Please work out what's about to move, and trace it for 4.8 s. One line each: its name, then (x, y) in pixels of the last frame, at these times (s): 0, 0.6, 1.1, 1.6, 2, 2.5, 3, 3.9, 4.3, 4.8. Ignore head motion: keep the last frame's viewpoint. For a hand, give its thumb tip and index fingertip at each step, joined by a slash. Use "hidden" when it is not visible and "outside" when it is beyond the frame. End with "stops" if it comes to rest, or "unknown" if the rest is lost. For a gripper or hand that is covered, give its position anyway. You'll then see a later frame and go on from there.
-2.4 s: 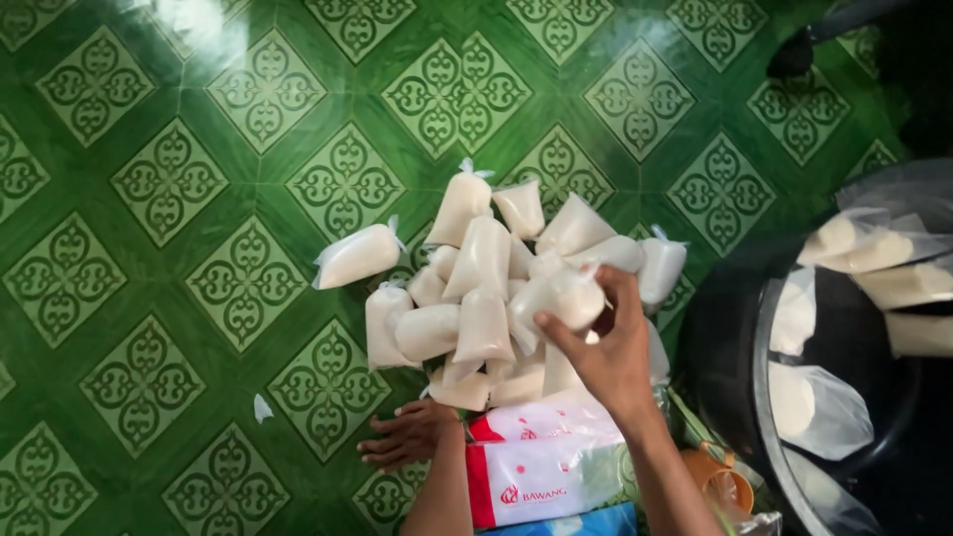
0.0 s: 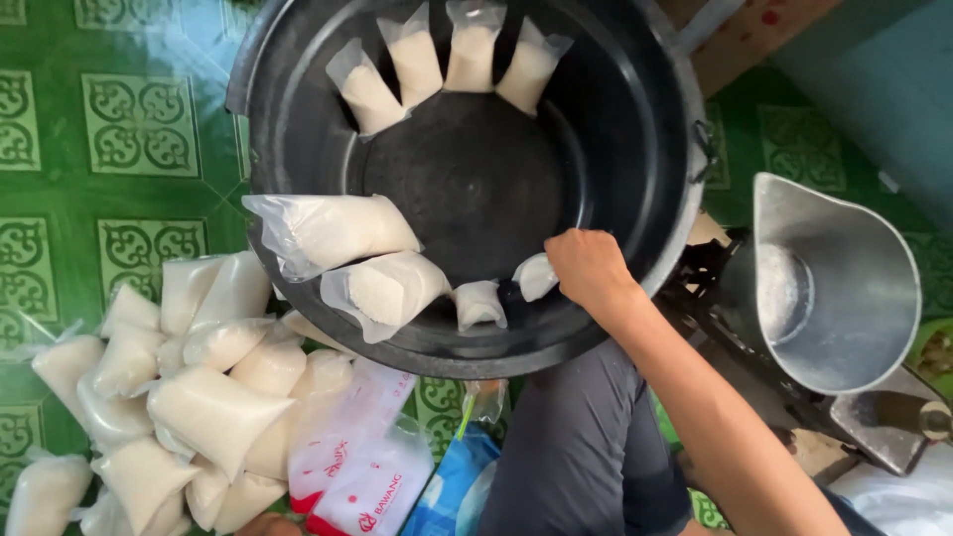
small open plastic bag of sugar: (536, 277) (817, 313) outside outside outside outside outside outside outside (774, 453)
right hand: (577, 267)/(572, 273) (930, 309)/(922, 295) outside outside outside outside/(938, 529) (841, 526)/outside outside outside/(866, 416) (747, 450)/(683, 416)

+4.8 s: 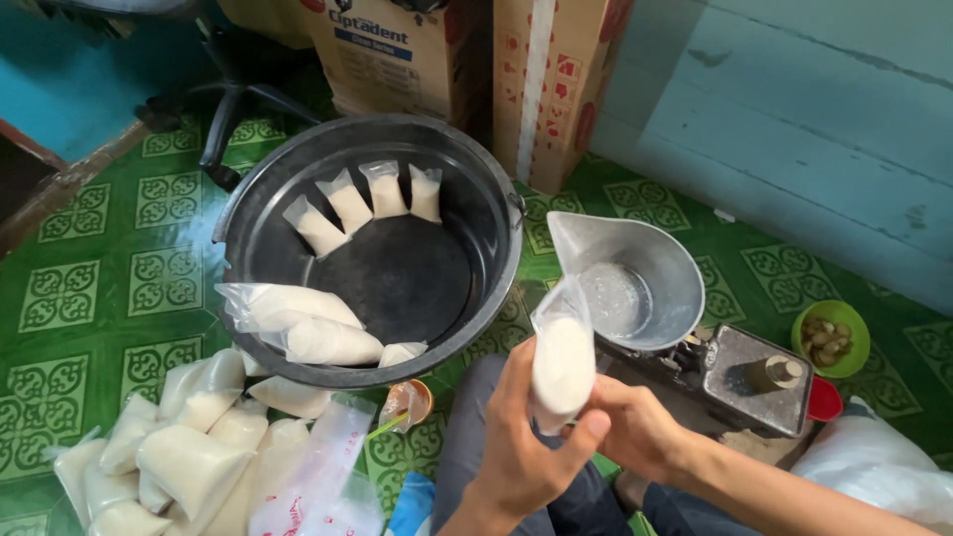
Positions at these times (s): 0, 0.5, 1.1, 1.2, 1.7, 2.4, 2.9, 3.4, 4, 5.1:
small open plastic bag of sugar: (563, 362) (583, 424) (554, 409) (556, 411) (574, 434) (569, 473) (540, 494) (495, 410) (518, 402) (536, 393)
left hand: (596, 421)/(557, 339) (606, 481)/(611, 414) (584, 444)/(576, 414) (583, 444)/(573, 397) (606, 458)/(596, 428) (596, 497)/(572, 476) (566, 521)/(561, 482) (506, 414)/(498, 395) (511, 398)/(503, 399) (512, 410)/(517, 368)
right hand: (585, 389)/(547, 380) (581, 381)/(547, 379) (600, 393)/(596, 385) (597, 387)/(603, 383) (572, 410)/(579, 382) (548, 418)/(605, 425) (540, 457)/(583, 452) (508, 404)/(526, 397) (532, 372)/(531, 371) (539, 393)/(536, 387)

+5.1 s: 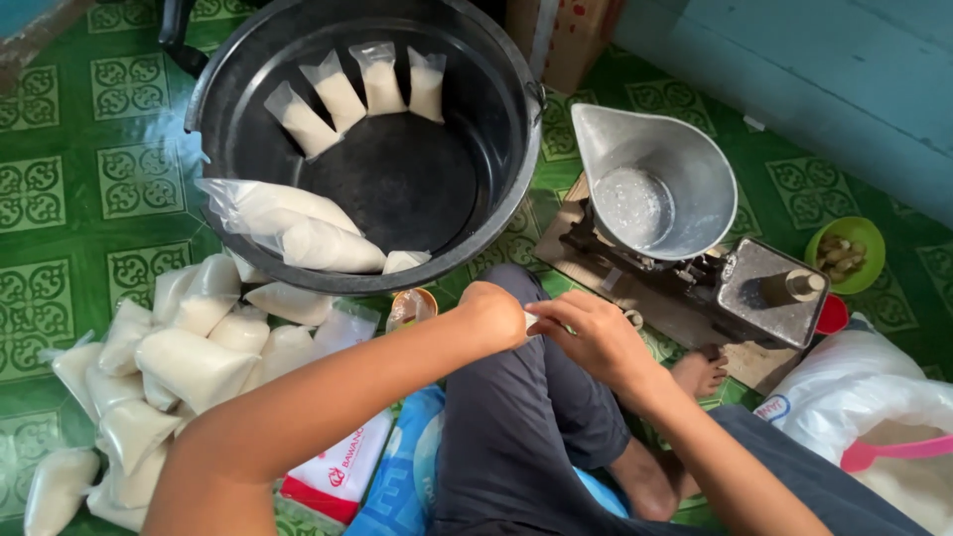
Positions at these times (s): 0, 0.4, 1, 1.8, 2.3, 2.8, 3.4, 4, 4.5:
small open plastic bag of sugar: (530, 320) (523, 326) (524, 342) (526, 364) (530, 377) (528, 375) (526, 351) (524, 366) (521, 354)
left hand: (504, 338)/(508, 297) (493, 340)/(488, 324) (509, 340)/(491, 329) (502, 351)/(495, 359) (499, 367)/(501, 368) (501, 369)/(496, 373) (510, 358)/(492, 363) (517, 365)/(520, 394) (514, 347)/(526, 379)
right hand: (537, 319)/(534, 313) (537, 322)/(540, 321) (523, 338)/(536, 331) (536, 361)/(558, 357) (549, 368)/(558, 367) (547, 384)/(561, 379) (549, 354)/(563, 364) (533, 364)/(549, 389) (531, 349)/(535, 377)

